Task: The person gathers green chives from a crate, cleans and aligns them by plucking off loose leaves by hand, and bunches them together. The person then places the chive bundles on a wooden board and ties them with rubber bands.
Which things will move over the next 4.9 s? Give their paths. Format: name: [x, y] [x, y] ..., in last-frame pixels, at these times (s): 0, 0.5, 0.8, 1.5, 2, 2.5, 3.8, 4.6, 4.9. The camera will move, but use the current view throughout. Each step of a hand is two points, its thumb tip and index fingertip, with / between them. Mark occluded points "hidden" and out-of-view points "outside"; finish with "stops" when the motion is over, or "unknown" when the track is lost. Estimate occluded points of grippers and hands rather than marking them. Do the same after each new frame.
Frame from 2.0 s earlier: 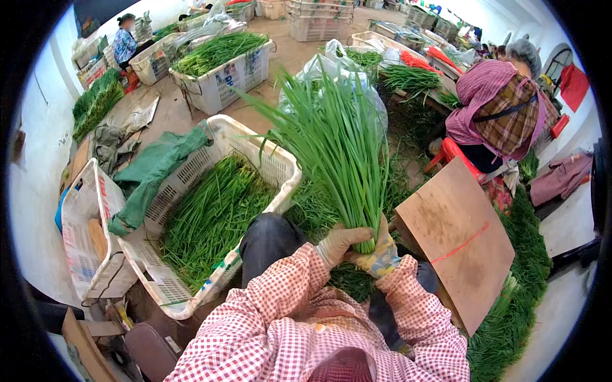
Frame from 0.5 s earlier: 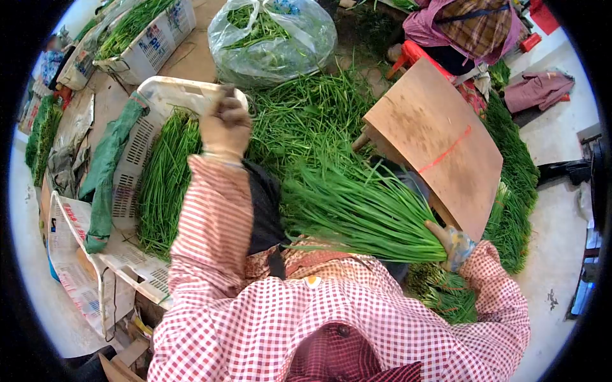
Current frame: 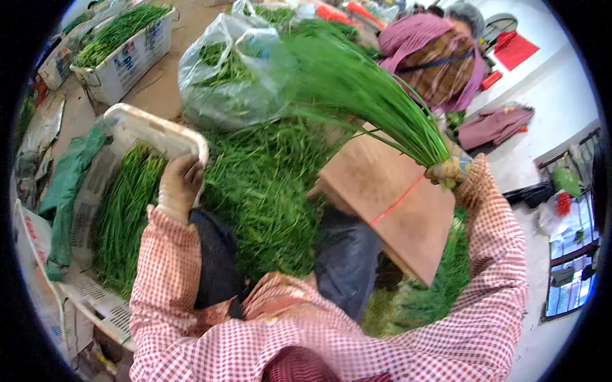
bunch of green chives: [368, 95] [385, 160] [379, 162] [383, 178] [387, 160] stops
bunch of green chives: hidden hidden hidden hidden hidden [121, 179] [131, 174] [131, 174] [139, 177]
left hand: [186, 159]/[189, 154] [188, 153]/[192, 152] [192, 156]/[195, 155] [166, 175]/[159, 167] [179, 274]/[160, 258] [130, 203]/[121, 189] [135, 189]/[120, 186] [143, 186]/[126, 164] [145, 184]/[138, 182]
right hand: [430, 171]/[422, 126] [417, 209]/[416, 195] [419, 217]/[421, 187] [412, 237]/[425, 210] [414, 188]/[422, 159] [176, 179]/[178, 169] [150, 151]/[154, 153] [135, 143]/[128, 154] [122, 176]/[136, 146]

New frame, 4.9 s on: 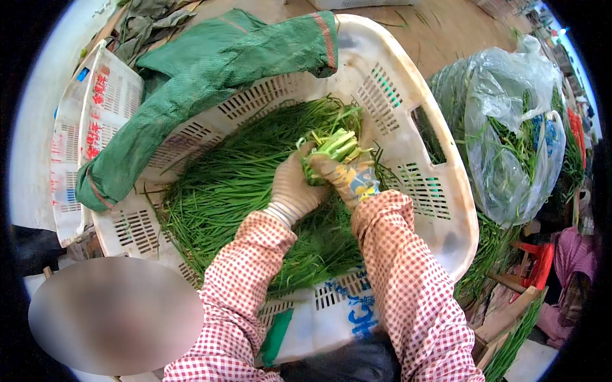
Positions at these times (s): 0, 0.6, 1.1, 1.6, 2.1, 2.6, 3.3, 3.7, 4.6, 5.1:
bunch of green chives: [327, 162] [278, 242] hidden outside hidden hidden outside outside outside outside
left hand: [328, 176]/[312, 150] [298, 349]/[294, 335] outside unknown
right hand: [309, 159]/[360, 116] [342, 213]/[364, 179] unknown

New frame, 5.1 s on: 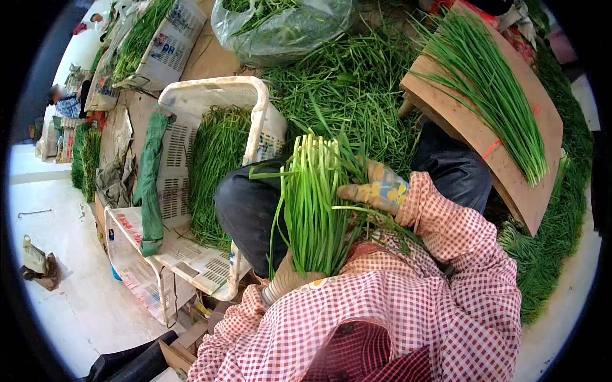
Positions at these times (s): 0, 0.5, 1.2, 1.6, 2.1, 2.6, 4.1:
bunch of green chives: [316, 212] [326, 213] [343, 216] [350, 229] [338, 214] [347, 231] [311, 216]
left hand: [324, 275]/[308, 235] [334, 273]/[317, 235] [337, 257]/[334, 227] [342, 279]/[333, 236] [332, 254]/[335, 228] [346, 267]/[338, 231] [311, 288]/[318, 251]
right hand: [343, 193]/[344, 159] [395, 103]/[392, 91] [377, 121]/[363, 112] [356, 192]/[339, 182] [353, 154]/[337, 150] [305, 207]/[305, 187] [346, 217]/[343, 166]

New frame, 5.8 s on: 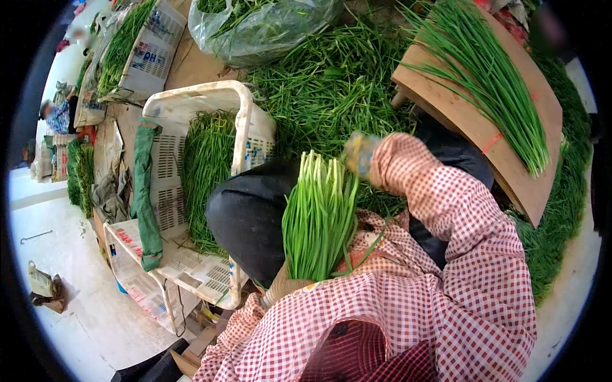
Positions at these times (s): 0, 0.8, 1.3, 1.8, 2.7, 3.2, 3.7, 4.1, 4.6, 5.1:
bunch of green chives: [318, 222] [316, 220] [302, 218] [284, 229] [275, 240] [335, 222] [360, 248] [354, 262] [346, 240] [343, 244]
left hand: [314, 282]/[312, 249] [304, 282]/[306, 251] [300, 289]/[304, 254] [292, 302]/[294, 264] [294, 307]/[297, 265] [330, 284]/[310, 236] [346, 309]/[339, 247] [397, 194]/[376, 148] [342, 138]/[339, 119] [343, 119]/[340, 115]
right hand: [347, 153]/[345, 141] [361, 110]/[362, 111] [351, 201]/[343, 182] [396, 124]/[398, 121] [375, 158]/[379, 131] [418, 212]/[356, 119] [414, 186]/[380, 156] [382, 191]/[363, 166] [351, 178]/[372, 130] [353, 169]/[369, 123]

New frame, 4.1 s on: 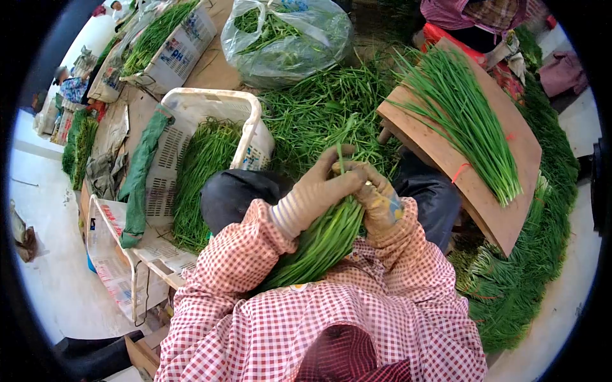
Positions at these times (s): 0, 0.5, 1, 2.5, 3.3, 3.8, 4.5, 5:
bunch of green chives: [323, 241] [319, 229] [317, 233] [317, 217] [327, 235] [299, 222] [328, 233] [369, 77]
left hand: [363, 179]/[353, 153] [327, 140]/[328, 129] [331, 129]/[330, 129] [319, 49]/[311, 47] [330, 255]/[332, 221] [299, 245]/[304, 201] [332, 266]/[324, 211] [292, 235]/[285, 206]
right hand: [352, 179]/[340, 164] [330, 174]/[352, 143] [333, 169]/[351, 137] [341, 176]/[345, 149] [340, 136]/[333, 142] [359, 152]/[351, 145] [336, 199]/[338, 179] [441, 32]/[443, 24]

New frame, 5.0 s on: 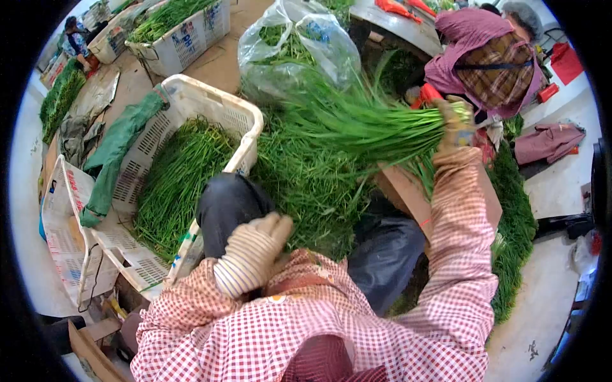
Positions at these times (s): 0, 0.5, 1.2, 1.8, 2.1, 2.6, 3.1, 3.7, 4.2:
bunch of green chives: [373, 126] [320, 186] [461, 121] [385, 74] [323, 157] [302, 140] [295, 160] [258, 148] [209, 141]
left hand: [286, 254]/[285, 226] [293, 179]/[359, 180] [431, 208]/[437, 180] [410, 145]/[407, 123] [325, 156]/[335, 123] [311, 150]/[330, 142] [296, 156]/[314, 134] [263, 140]/[278, 132] [213, 135]/[229, 121]
right hand: [446, 104]/[450, 98] [317, 254]/[308, 245] [439, 171]/[458, 130] [394, 146]/[421, 114] [406, 171]/[396, 141] [329, 217]/[346, 172] [331, 246]/[322, 199] [347, 171]/[344, 164] [353, 231]/[369, 184]

